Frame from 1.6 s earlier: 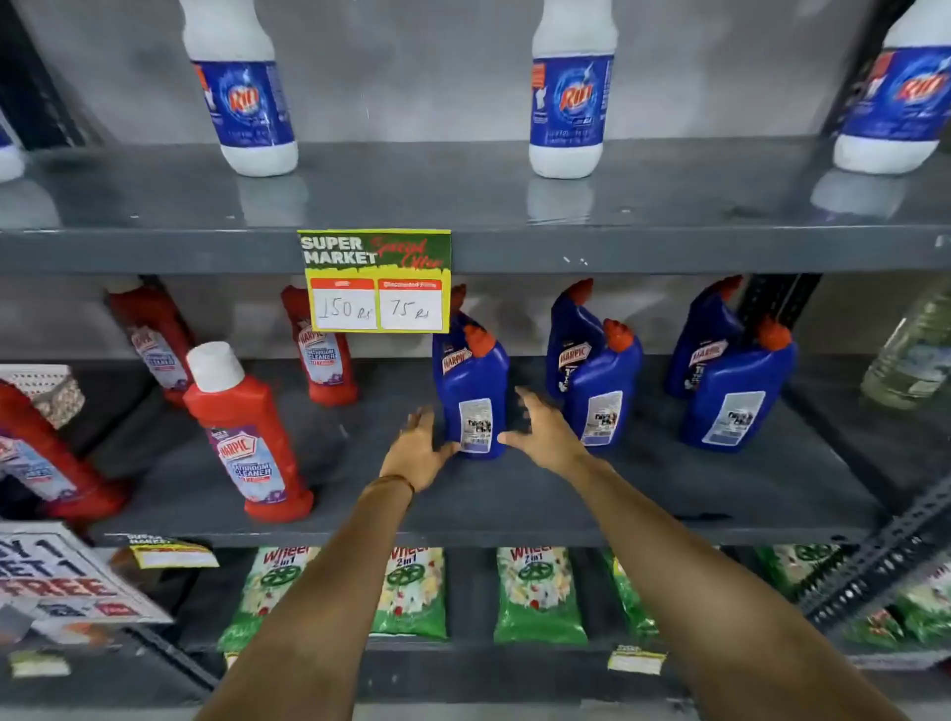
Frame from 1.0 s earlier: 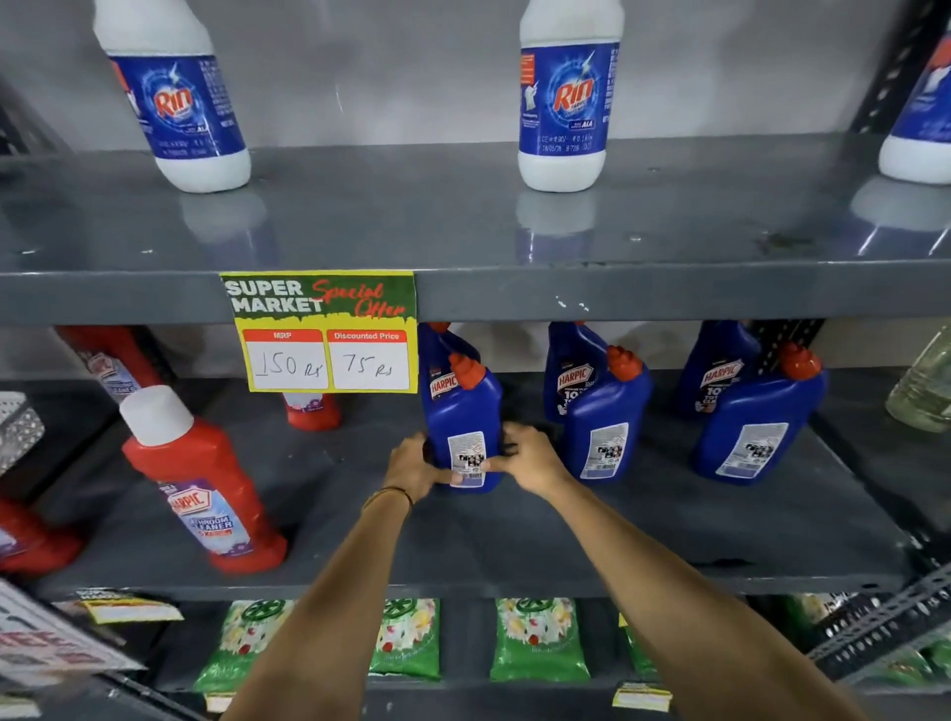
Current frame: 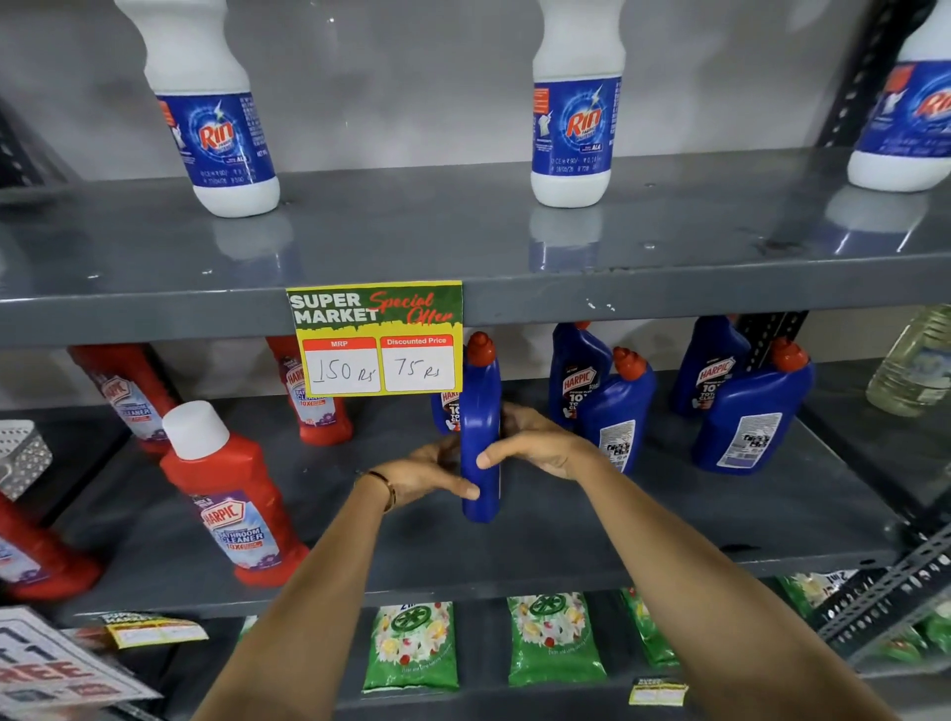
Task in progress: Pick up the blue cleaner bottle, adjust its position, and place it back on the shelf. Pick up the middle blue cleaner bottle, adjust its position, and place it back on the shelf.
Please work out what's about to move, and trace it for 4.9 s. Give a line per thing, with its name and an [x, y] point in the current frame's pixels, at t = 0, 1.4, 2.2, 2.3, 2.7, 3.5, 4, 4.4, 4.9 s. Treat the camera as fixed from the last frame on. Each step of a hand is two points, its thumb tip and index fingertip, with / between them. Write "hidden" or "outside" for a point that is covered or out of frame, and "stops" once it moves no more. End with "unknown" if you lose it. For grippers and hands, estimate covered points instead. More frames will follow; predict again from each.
blue Harpic cleaner bottle: [480, 431] [463, 441] stops
blue Harpic cleaner bottle: [614, 416] [614, 416] [614, 416] [614, 416] [612, 417] [635, 410] [618, 408] [615, 415] [611, 423]
left hand: [480, 501]/[492, 446] [466, 491]/[439, 464] [601, 477]/[575, 447] [610, 473]/[582, 437] [610, 472]/[583, 438] [617, 470]/[615, 440] [647, 464]/[598, 428] [627, 466]/[586, 433] [613, 481]/[572, 461]
right hand: [478, 466]/[464, 421] [488, 468]/[478, 426] [636, 465]/[654, 446] [637, 459]/[651, 427] [626, 453]/[620, 424] [629, 443]/[609, 401] [636, 436]/[615, 401] [642, 436]/[626, 398] [645, 444]/[635, 400]

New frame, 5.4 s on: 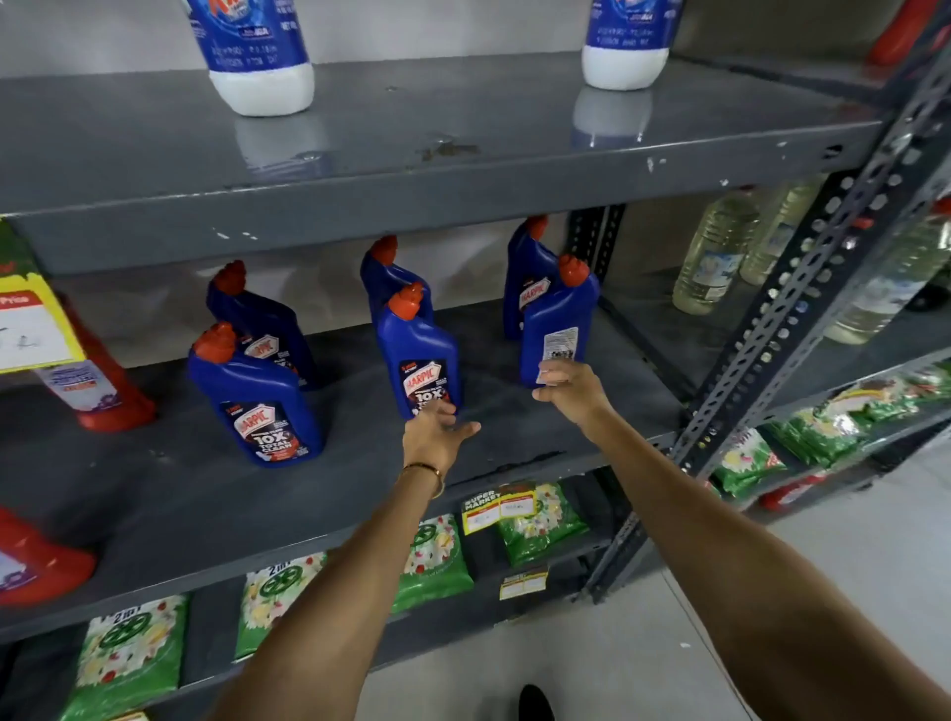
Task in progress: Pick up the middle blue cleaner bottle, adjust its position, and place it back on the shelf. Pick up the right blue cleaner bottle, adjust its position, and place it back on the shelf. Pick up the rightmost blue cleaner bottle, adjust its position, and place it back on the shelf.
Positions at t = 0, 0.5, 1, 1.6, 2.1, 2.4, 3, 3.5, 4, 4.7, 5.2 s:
blue Harpic cleaner bottle: [557, 326] [556, 328] [559, 317] [585, 316] [561, 317] [566, 322] [562, 324] [562, 328] [590, 362] [598, 378] [601, 380]
left hand: [481, 421]/[456, 414] [547, 380]/[516, 351] [569, 368]/[539, 348] [563, 368]/[569, 349] [571, 364]/[542, 351] [557, 363]/[537, 351] [558, 371]/[540, 365] [555, 368]/[540, 373] [576, 404]/[556, 407] [583, 423]/[559, 422] [586, 429]/[561, 425]
right hand: [532, 396]/[539, 369] [574, 363]/[578, 345] [579, 346]/[570, 323] [585, 344]/[567, 316] [588, 334]/[575, 300] [597, 329]/[581, 302] [577, 370]/[576, 354] [583, 362]/[579, 356] [609, 395]/[609, 386] [620, 409]/[612, 399] [619, 415]/[613, 397]

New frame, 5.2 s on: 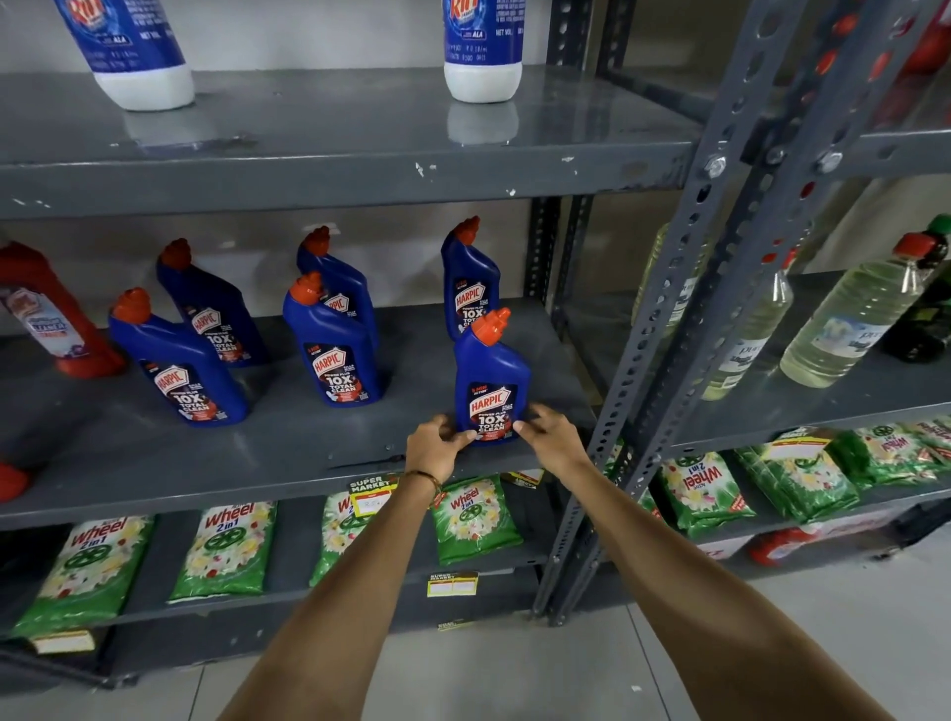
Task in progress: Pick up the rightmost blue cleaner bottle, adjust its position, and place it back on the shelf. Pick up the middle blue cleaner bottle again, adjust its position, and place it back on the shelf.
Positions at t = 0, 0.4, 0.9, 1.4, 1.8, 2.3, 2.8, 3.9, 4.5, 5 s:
blue Harpic cleaner bottle: [333, 346] [333, 346] [333, 346] [333, 346] [337, 346] [327, 376] [319, 399] stops
left hand: [475, 432]/[460, 425] [417, 422]/[400, 420] [321, 428]/[305, 417] [311, 398]/[293, 389] [333, 399]/[327, 384] [322, 427]/[312, 412] [312, 450]/[303, 431] [180, 476]/[176, 461] [151, 426]/[143, 411] [171, 413]/[176, 398]
right hand: [513, 423]/[519, 406] [505, 432]/[540, 410] [426, 450]/[452, 440] [364, 403]/[391, 380] [359, 395]/[374, 375] [352, 420]/[368, 399] [347, 444]/[359, 424] [298, 486]/[343, 466] [210, 419]/[256, 397] [214, 405]/[232, 392]

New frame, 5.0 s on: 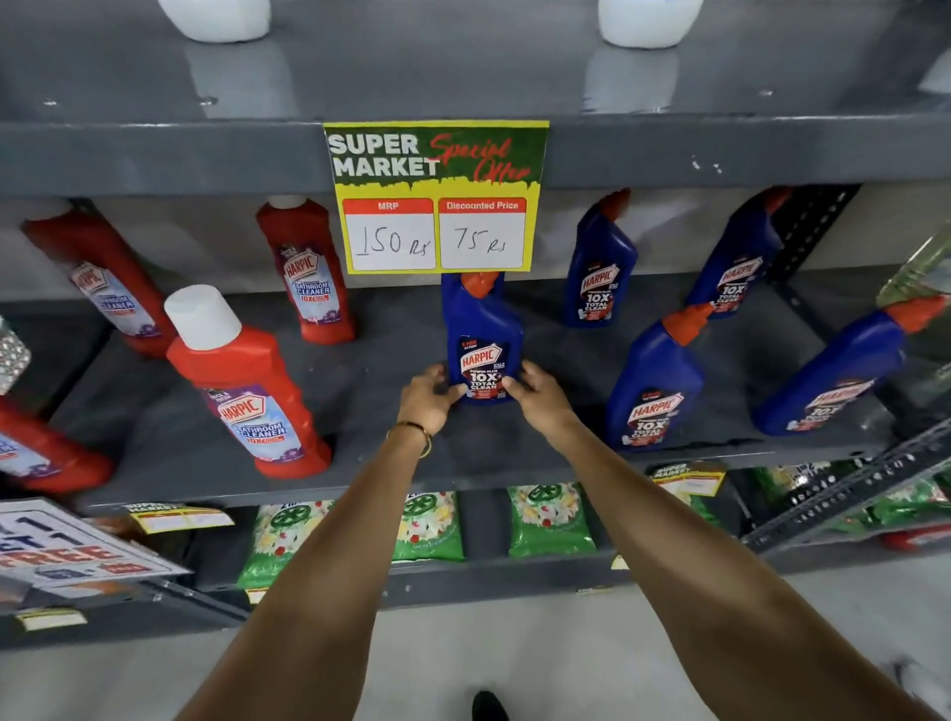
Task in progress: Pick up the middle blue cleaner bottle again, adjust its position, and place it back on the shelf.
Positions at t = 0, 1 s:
blue Harpic cleaner bottle: [483, 342] [488, 395]
left hand: [467, 388]/[455, 370] [467, 436]/[448, 420]
right hand: [500, 380]/[502, 365] [509, 431]/[509, 419]

